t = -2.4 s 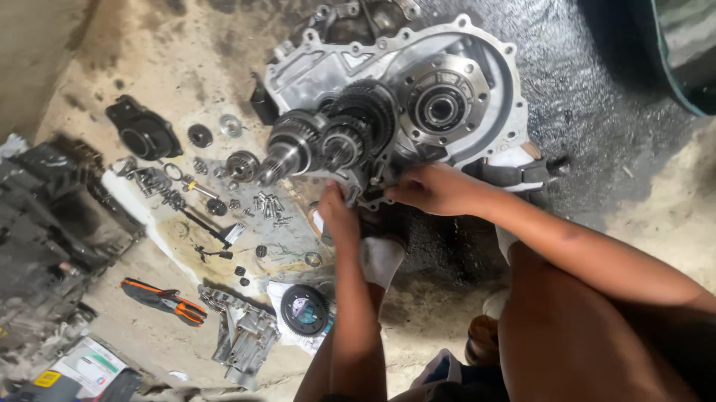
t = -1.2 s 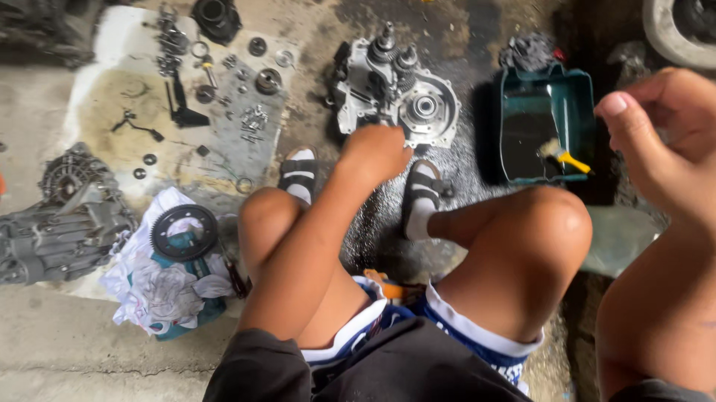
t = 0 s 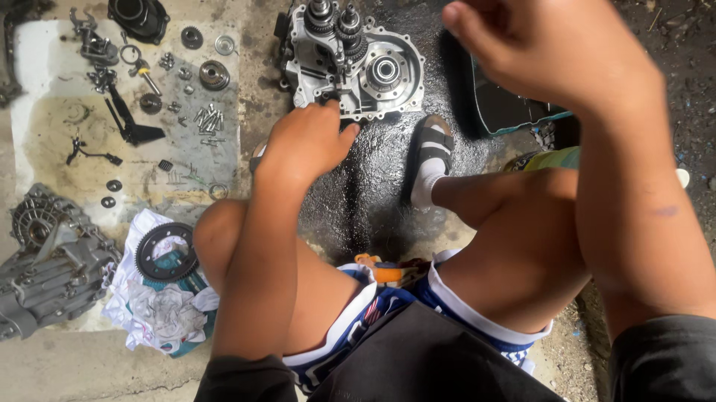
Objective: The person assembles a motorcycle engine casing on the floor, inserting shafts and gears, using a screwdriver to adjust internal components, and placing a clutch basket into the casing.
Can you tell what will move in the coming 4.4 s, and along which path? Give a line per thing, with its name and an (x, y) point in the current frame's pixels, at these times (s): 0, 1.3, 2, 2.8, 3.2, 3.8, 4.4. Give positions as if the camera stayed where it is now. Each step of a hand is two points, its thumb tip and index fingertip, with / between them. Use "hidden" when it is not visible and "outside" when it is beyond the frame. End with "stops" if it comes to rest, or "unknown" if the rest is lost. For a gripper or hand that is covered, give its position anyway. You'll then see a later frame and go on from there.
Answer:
left hand: (354, 127)/(330, 122) (394, 174)/(372, 163) (405, 203)/(393, 184) (404, 207)/(401, 186) stops
right hand: (455, 19)/(482, 18) (396, 57)/(405, 55) (402, 63)/(413, 62) (413, 66)/(421, 61) stops

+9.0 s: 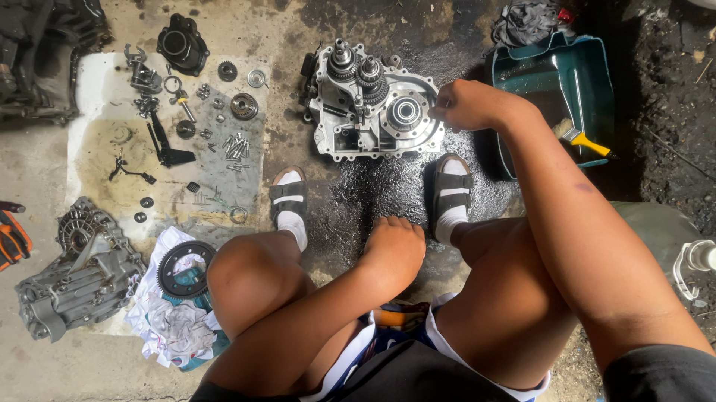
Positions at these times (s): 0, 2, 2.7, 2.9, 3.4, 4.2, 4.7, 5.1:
right hand: (430, 115)/(441, 110) (437, 96)/(436, 98) unknown

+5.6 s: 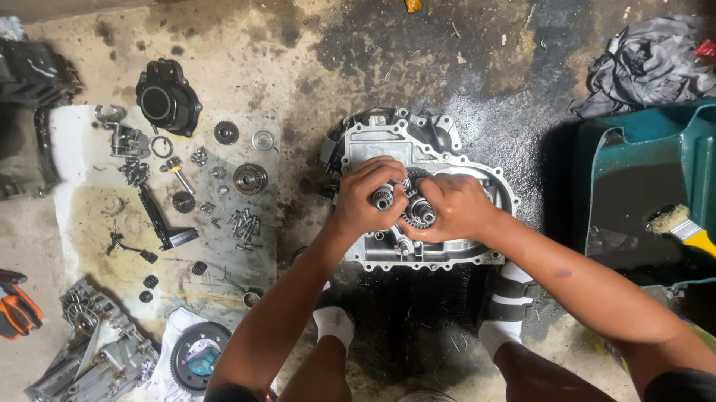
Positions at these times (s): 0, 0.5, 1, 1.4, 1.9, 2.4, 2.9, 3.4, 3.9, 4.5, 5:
left hand: (401, 187)/(401, 177) (401, 187)/(406, 180) (391, 180)/(400, 151) (398, 189)/(408, 178) (408, 180)/(398, 205) (408, 175)/(399, 202) (417, 193)/(399, 210) (431, 204)/(408, 224) (432, 200)/(405, 226) (428, 191)/(428, 204) (436, 205)/(415, 227)
right hand: (404, 219)/(425, 191) (403, 216)/(422, 188) (405, 214)/(426, 186) (406, 219)/(427, 189) (402, 221)/(426, 194) (403, 223)/(428, 195) (417, 243)/(421, 228) (413, 234)/(440, 247) (420, 244)/(453, 247) (418, 248)/(447, 249) (412, 256)/(450, 250)

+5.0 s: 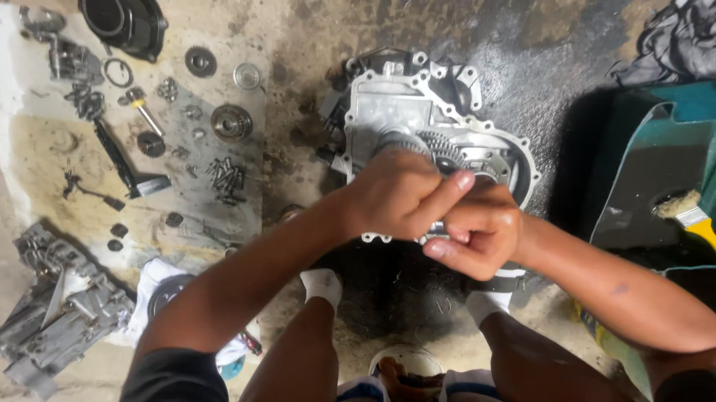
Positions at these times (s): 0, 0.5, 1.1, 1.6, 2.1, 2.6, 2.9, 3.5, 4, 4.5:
aluminium engine casing with gear shafts: (434, 163) (435, 170) (438, 178) (433, 176) (430, 177) (429, 174) (431, 176) (432, 177) (428, 182) (425, 197)
left hand: (463, 186)/(431, 206) (447, 176)/(452, 177) (431, 170)/(415, 188) (442, 171)/(426, 188) (438, 173)/(452, 155) (439, 171)/(436, 186) (443, 174)/(435, 186) (440, 163)/(429, 179) (437, 167)/(432, 182) (440, 92)/(426, 125)
right hand: (427, 241)/(471, 239) (425, 209)/(439, 223) (437, 195)/(424, 204) (445, 193)/(436, 206) (461, 198)/(452, 214) (461, 207)/(451, 214) (452, 206)/(446, 215) (448, 192)/(441, 208) (461, 180)/(447, 198) (431, 193)/(439, 161)

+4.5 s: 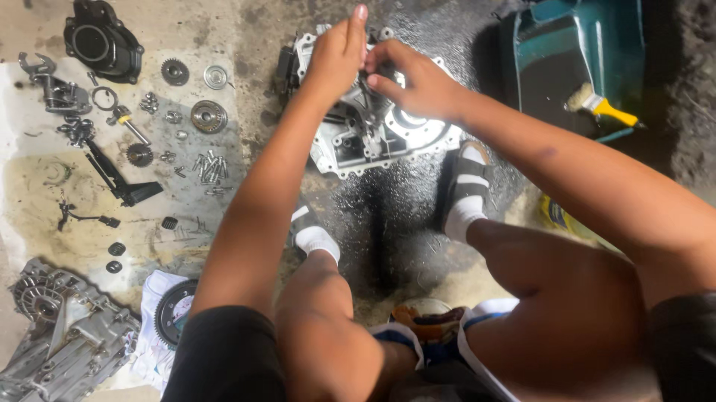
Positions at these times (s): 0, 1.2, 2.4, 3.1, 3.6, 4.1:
aluminium engine casing with gear shafts: (375, 106) (390, 114) (374, 115) (375, 107) stops
left hand: (358, 13)/(360, 54) (335, 60)/(331, 80) (318, 44)/(305, 97) (345, 128)/(331, 131) (286, 179)/(294, 185) (294, 186)/(287, 179)
right hand: (373, 83)/(372, 62) (444, 97)/(449, 93) (402, 102)/(409, 107) (426, 96)/(430, 92) (326, 165)/(334, 175) (337, 168)/(346, 180)

